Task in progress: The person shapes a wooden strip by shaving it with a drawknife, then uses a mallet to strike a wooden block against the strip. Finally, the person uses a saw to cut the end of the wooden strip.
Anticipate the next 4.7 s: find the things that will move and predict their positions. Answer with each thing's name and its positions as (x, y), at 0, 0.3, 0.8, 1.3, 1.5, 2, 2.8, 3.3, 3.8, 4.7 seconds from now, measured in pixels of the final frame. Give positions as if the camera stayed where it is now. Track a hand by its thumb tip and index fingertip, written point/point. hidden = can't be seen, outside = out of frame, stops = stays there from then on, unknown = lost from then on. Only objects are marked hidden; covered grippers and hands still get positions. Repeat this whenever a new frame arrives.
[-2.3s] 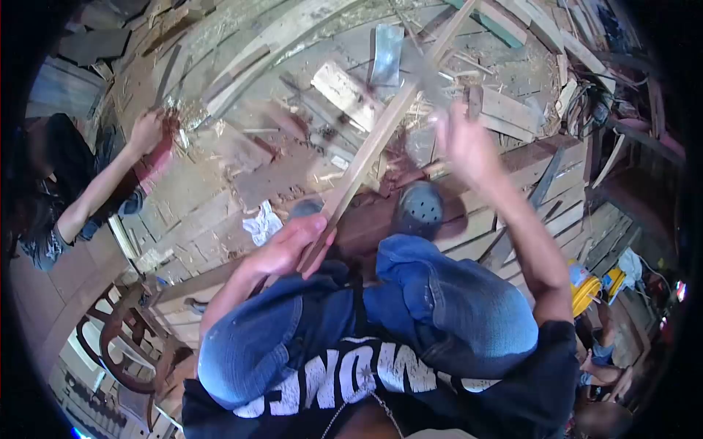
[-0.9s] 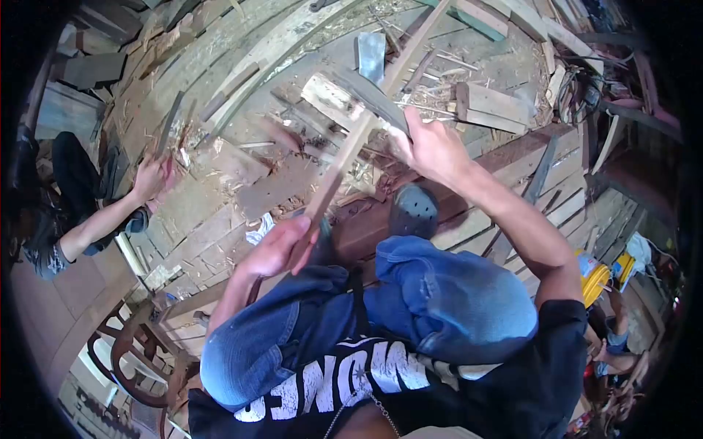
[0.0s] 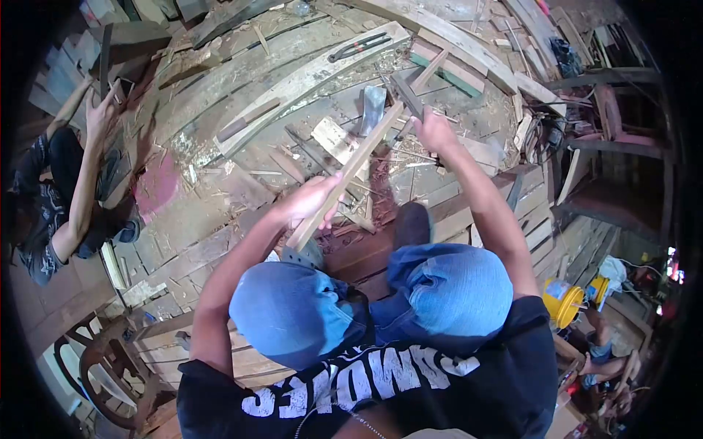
long thin wooden strip: (371, 143) (378, 128) (382, 124) (385, 118) (385, 118) (386, 115) (393, 114) (401, 122) (403, 120) (410, 122)
flat metal rasp file: (411, 99) (414, 107) (479, 233) (434, 278) (432, 277) (458, 282) (492, 229) (474, 129) (411, 129) (431, 94)
left hand: (338, 173)/(338, 200) (337, 165)/(332, 190) (338, 145)/(336, 178) (332, 137)/(330, 169) (335, 138)/(328, 170) (333, 136)/(326, 168) (351, 147)/(344, 184) (365, 164)/(364, 194) (368, 171)/(363, 164) (380, 185)/(369, 179)
right hand: (415, 120)/(426, 115) (415, 116)/(420, 112) (463, 239)/(474, 242) (427, 297)/(438, 289) (427, 298)/(436, 289) (450, 301)/(464, 291) (491, 254)/(502, 237) (481, 152)/(483, 136) (425, 156)/(419, 125) (449, 104)/(442, 82)

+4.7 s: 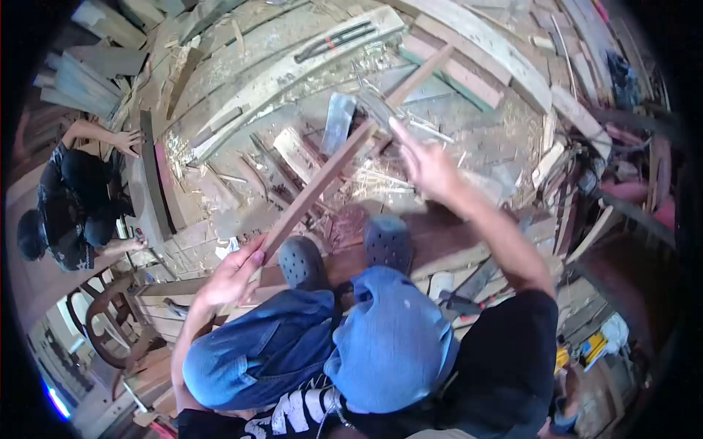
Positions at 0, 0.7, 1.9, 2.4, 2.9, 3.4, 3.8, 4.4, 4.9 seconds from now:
long thin wooden strip: (334, 167) (345, 153) (353, 146) (343, 152) (340, 149) (333, 159) (337, 150) (324, 153) (290, 142)
flat metal rasp file: (387, 119) (444, 72) (451, 72) (447, 74) (436, 79) (445, 66) (428, 77) (433, 74) (427, 66)
left hand: (258, 257)/(265, 238) (258, 260)/(265, 237) (259, 261)/(265, 239) (254, 255)/(263, 236) (253, 247)/(263, 231) (253, 250)/(264, 235) (253, 250)/(262, 233) (261, 212)/(270, 234) (248, 169)/(245, 200)
right hand: (414, 133)/(405, 102) (448, 83)/(447, 57) (448, 82)/(456, 58) (437, 95)/(449, 66) (435, 104)/(435, 70) (440, 95)/(438, 66) (440, 93)/(439, 63) (431, 92)/(433, 62) (425, 83)/(427, 53)

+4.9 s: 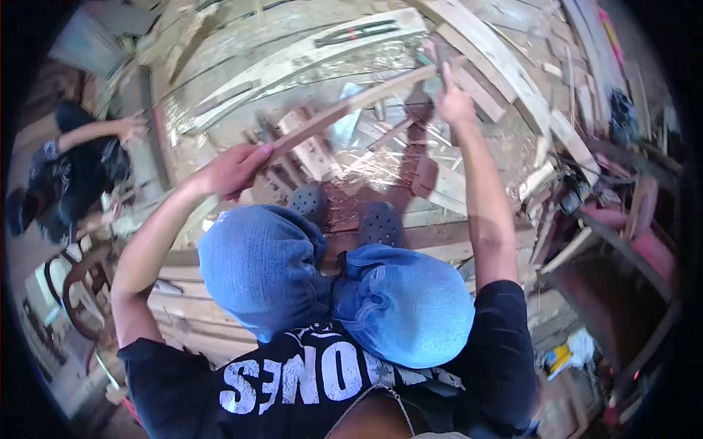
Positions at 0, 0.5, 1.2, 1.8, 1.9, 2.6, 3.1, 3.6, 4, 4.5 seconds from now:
long thin wooden strip: (313, 126) (291, 83) (399, 105) (404, 104) (401, 107) (397, 107) (394, 108) (393, 110) (394, 111) (398, 107)
flat metal rasp file: (445, 75) (438, 62) (460, 70) (471, 68) (451, 69) (469, 64) (462, 63) (465, 65) (412, 99) (466, 66)
left hand: (269, 147)/(259, 177) (246, 94)/(236, 127) (310, 172)/(296, 191) (314, 183)/(306, 197) (311, 179)/(301, 195) (305, 174)/(293, 192) (308, 172)/(299, 188) (308, 165)/(298, 184) (310, 172)/(299, 190) (312, 172)/(300, 189)
right hand: (440, 90)/(447, 63) (436, 78)/(445, 55) (463, 97)/(464, 74) (470, 87)/(474, 66) (457, 94)/(460, 68) (467, 86)/(472, 62) (462, 90)/(462, 65) (450, 96)/(451, 73) (446, 103)/(448, 78) (466, 86)/(473, 61)

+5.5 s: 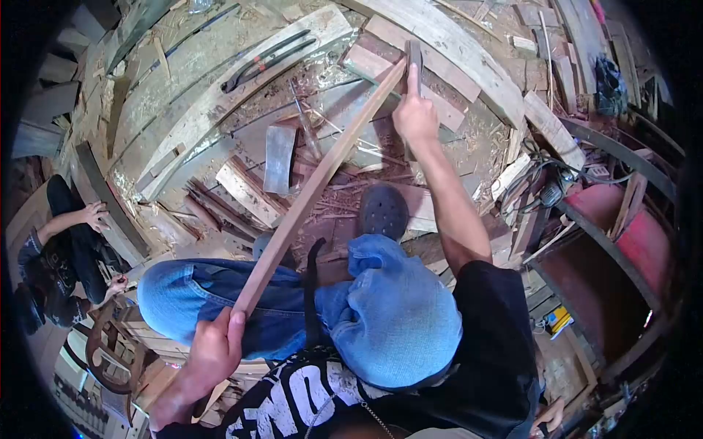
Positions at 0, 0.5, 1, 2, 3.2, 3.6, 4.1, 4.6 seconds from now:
long thin wooden strip: (315, 187) (313, 188) (320, 182) (335, 183) (326, 196) stops
flat metal rasp file: (413, 79) (413, 78) (394, 127) (398, 104) (405, 84) (399, 90) (398, 86) (399, 94)
left hand: (242, 317)/(240, 326) (240, 315)/(237, 327) (248, 314)/(242, 324) (290, 260)/(293, 281) (291, 255)/(293, 276) stops
right hand: (408, 106)/(417, 69) (406, 106)/(419, 72) (389, 154)/(401, 119) (387, 122)/(406, 95) (388, 99)/(410, 80) (386, 98)/(409, 81) (389, 94)/(409, 75) (388, 104)/(408, 88)

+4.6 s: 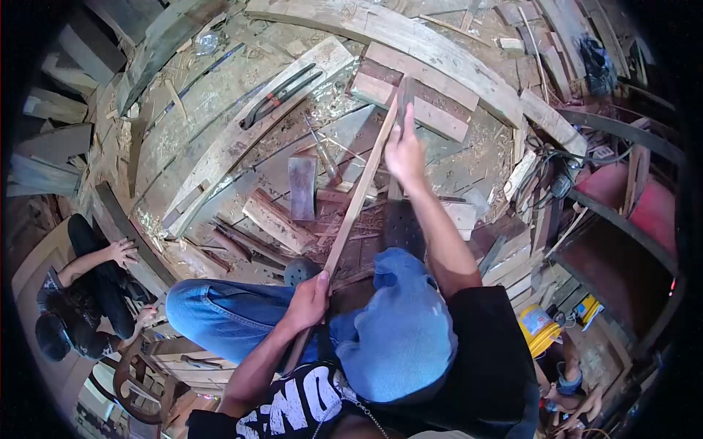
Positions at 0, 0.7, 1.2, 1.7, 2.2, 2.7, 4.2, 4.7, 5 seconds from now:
flat metal rasp file: (405, 114) (406, 112) (400, 103) (409, 99) (364, 171) (402, 127) (403, 118) (387, 145) (406, 117)
right hand: (397, 126)/(413, 107) (398, 125)/(415, 104) (395, 114)/(411, 95) (401, 114)/(416, 94) (380, 197)/(376, 164) (391, 186)/(387, 155) (416, 141)/(413, 110) (400, 183)/(385, 155) (410, 168)/(399, 137)

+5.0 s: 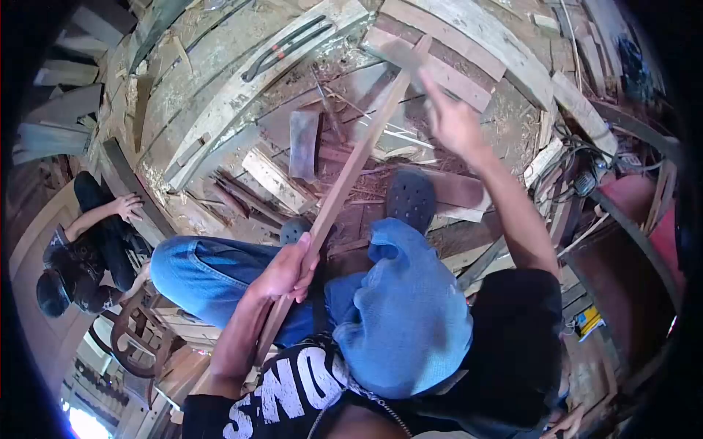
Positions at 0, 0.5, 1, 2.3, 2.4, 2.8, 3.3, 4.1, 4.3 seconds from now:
long thin wooden strip: (344, 187) (344, 186) (341, 193) (342, 186) (342, 185) (334, 200) (331, 208) (318, 222) (304, 230)
flat metal rasp file: (417, 72) (402, 96) (347, 175) (343, 165) (366, 118) (348, 160) (391, 110) hidden hidden
left hand: (305, 232)/(311, 269) (305, 233)/(312, 270) (306, 233)/(313, 270) (303, 228)/(308, 268) (304, 231)/(309, 271) (305, 232)/(308, 270) (309, 239)/(310, 276) (317, 235)/(317, 245) (304, 226)/(310, 247)
right hand: (418, 130)/(407, 94) (412, 140)/(397, 106) (394, 163)/(374, 133) (386, 171)/(366, 136) (393, 170)/(366, 135) (397, 168)/(368, 130) (398, 166)/(381, 139) (474, 301)/(493, 292) (465, 321)/(480, 314)

